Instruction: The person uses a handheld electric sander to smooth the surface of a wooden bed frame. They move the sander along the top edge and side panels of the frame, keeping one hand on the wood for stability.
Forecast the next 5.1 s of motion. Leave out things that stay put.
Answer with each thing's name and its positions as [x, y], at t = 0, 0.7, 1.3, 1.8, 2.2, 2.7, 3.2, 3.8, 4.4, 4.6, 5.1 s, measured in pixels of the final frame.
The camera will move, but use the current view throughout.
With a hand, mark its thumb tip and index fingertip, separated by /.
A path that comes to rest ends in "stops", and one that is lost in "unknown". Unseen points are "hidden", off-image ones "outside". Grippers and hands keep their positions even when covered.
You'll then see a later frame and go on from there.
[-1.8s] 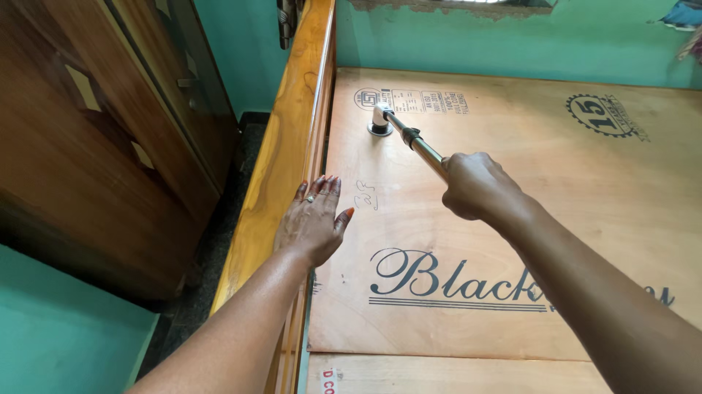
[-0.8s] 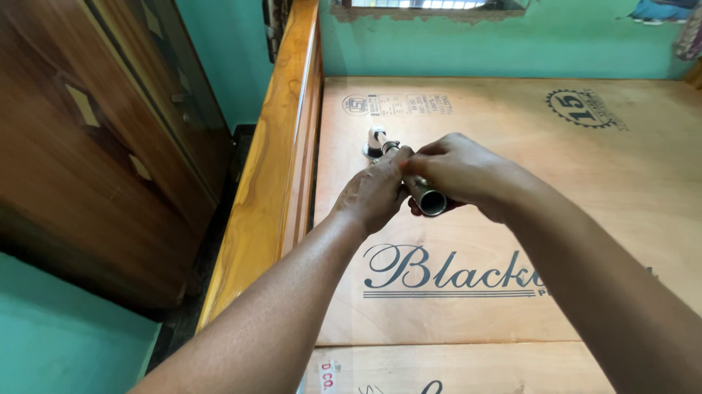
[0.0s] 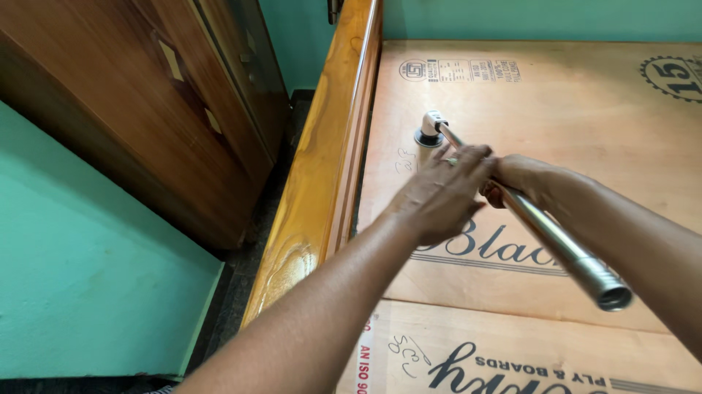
white electric spin sander with long metal handle: [499, 192] [418, 217] [374, 264] [414, 221] [417, 185] [414, 142] [411, 111] [418, 52] [428, 26] [434, 32] [446, 23]
left hand: [485, 198]/[491, 151] [356, 223]/[371, 184] [371, 230]/[390, 197] [403, 184]/[423, 158] [409, 167]/[435, 139] [403, 146]/[428, 143] [410, 123]/[417, 118] [417, 52]/[432, 48] [425, 17]/[437, 14] [425, 12]/[437, 8] [429, 16]/[441, 11]
right hand: [478, 161]/[477, 173] [420, 226]/[420, 240] [361, 285]/[367, 287] [397, 245]/[416, 244] [400, 211]/[432, 210] [385, 142]/[420, 145] [385, 102]/[410, 114] [401, 61]/[414, 68] [413, 31]/[424, 39] [424, 36]/[430, 43] [437, 25]/[447, 33]

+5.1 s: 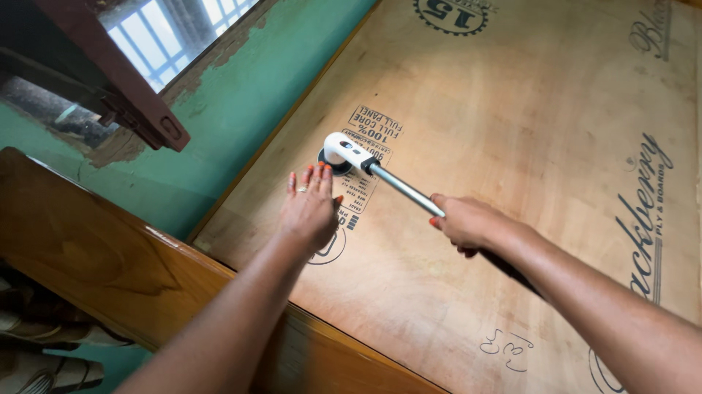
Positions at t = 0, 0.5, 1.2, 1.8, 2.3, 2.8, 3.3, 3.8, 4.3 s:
white electric spin sander with long metal handle: [415, 195] [385, 144] [344, 143] [320, 177] [307, 204] [314, 234] [311, 242] [310, 251] [319, 259]
left hand: [340, 194]/[326, 164] [320, 186]/[304, 157] [310, 184]/[292, 158] [275, 182]/[261, 151] [229, 173]/[219, 140] [269, 192]/[257, 153] [225, 182]/[210, 159] [227, 179]/[216, 159] [229, 180]/[219, 160]
right hand: [432, 219]/[431, 205] [408, 164]/[402, 149] [363, 160]/[355, 141] [347, 198]/[336, 175] [341, 224]/[324, 201] [354, 258]/[334, 231] [352, 262]/[327, 239] [353, 268]/[328, 248] [368, 282]/[337, 254]

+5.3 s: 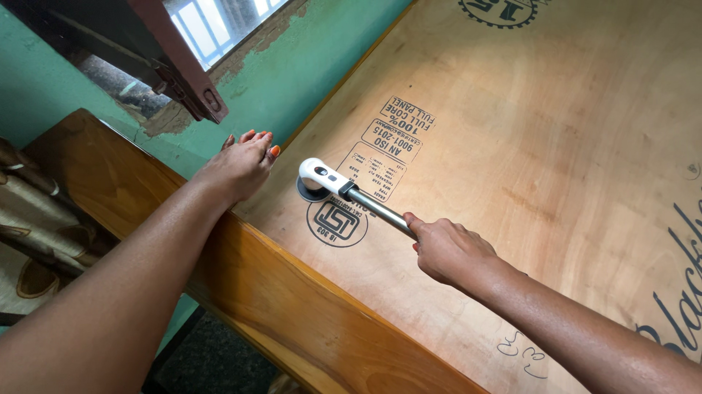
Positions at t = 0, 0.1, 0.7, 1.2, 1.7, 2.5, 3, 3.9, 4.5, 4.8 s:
white electric spin sander with long metal handle: [386, 213] [393, 214] [418, 218] [452, 244] [465, 276] [423, 262] [384, 241] [431, 263] [425, 274] [403, 257]
left hand: [276, 150]/[268, 134] [276, 149]/[269, 134] [283, 150]/[276, 132] [322, 170]/[310, 152] [322, 173]/[311, 157] [323, 170]/[315, 158] [321, 170]/[315, 160] [316, 167]/[303, 141] stops
right hand: [426, 243]/[407, 217] [430, 243]/[413, 215] [452, 248]/[439, 220] [489, 276]/[473, 244] [512, 314]/[486, 277] [472, 295]/[446, 263] [429, 263]/[402, 239] [477, 298]/[454, 264] [471, 308]/[447, 273] [433, 285]/[422, 257]

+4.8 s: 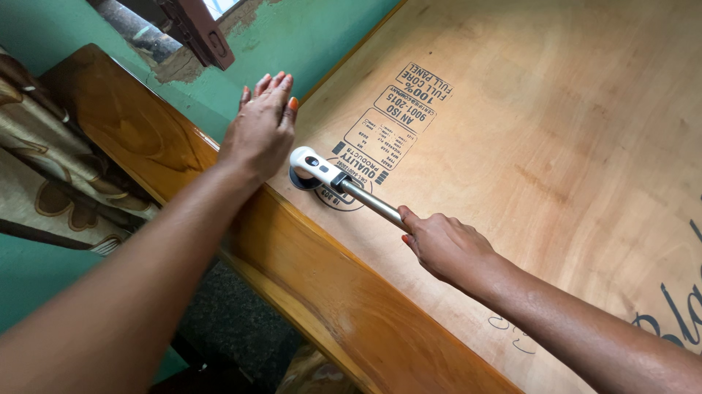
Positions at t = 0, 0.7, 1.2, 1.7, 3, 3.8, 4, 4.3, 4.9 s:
white electric spin sander with long metal handle: [381, 207] [337, 187] [370, 206] [410, 236] [440, 268] [452, 281] [458, 268] [459, 250] [455, 240]
left hand: [294, 102]/[287, 74] [239, 100]/[229, 72] [262, 91]/[241, 48] [338, 151]/[326, 98] [328, 159]/[321, 122] [325, 163]/[318, 128] [327, 166]/[321, 128] [331, 171]/[325, 130] [335, 172]/[327, 130]
right hand: [407, 236]/[401, 210] [368, 214]/[356, 189] [406, 234]/[391, 207] [447, 271]/[434, 238] [487, 315]/[469, 274] [502, 333]/[488, 298] [503, 313]/[491, 278] [500, 295]/[491, 259] [501, 286]/[481, 239]

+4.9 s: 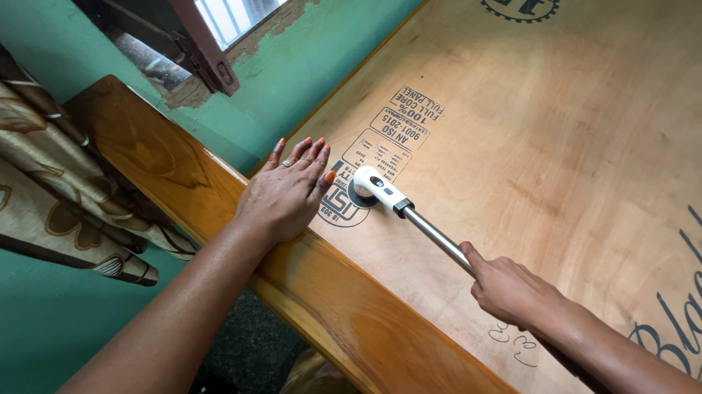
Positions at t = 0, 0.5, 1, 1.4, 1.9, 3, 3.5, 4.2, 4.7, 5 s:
white electric spin sander with long metal handle: [445, 243] [413, 231] [390, 212] [391, 187] [384, 184] [383, 140] [395, 131] [419, 117] [415, 108] [403, 108]
left hand: [330, 181]/[323, 145] [331, 179]/[325, 145] [326, 176]/[320, 145] [323, 179]/[316, 148] [324, 165]/[317, 139] [332, 123]/[329, 100] [336, 127]/[327, 104] unknown
right hand: [490, 285]/[470, 242] [428, 253]/[425, 228] [396, 229]/[411, 232] [397, 206]/[414, 207] [398, 199]/[392, 182] [390, 153]/[387, 132] [393, 140]/[393, 116] [396, 111]/[398, 91] [377, 95]/[378, 75] [362, 95]/[363, 76]

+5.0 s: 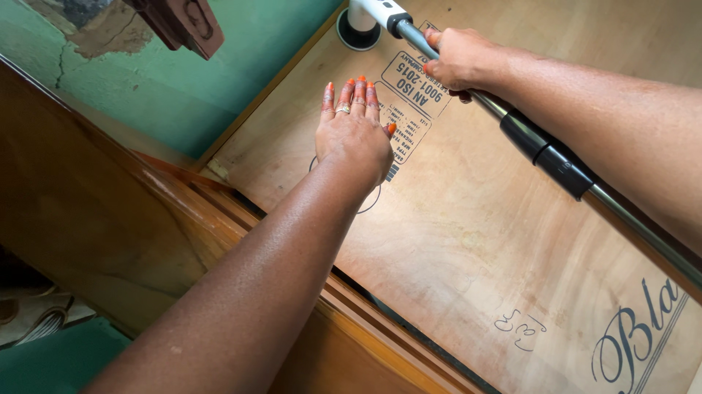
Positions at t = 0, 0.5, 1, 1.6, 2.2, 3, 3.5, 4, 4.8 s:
white electric spin sander with long metal handle: [485, 98] [465, 105] [462, 121] [463, 141] [462, 167] [466, 207] [474, 209] [480, 210] [497, 219]
right hand: [424, 68]/[426, 31] [405, 74]/[401, 35] [399, 89]/[394, 48] [400, 110]/[390, 65] [401, 130]/[389, 83] [413, 163]/[403, 116] [434, 175]/[425, 129] [463, 200]/[453, 153] [506, 248]/[492, 195]

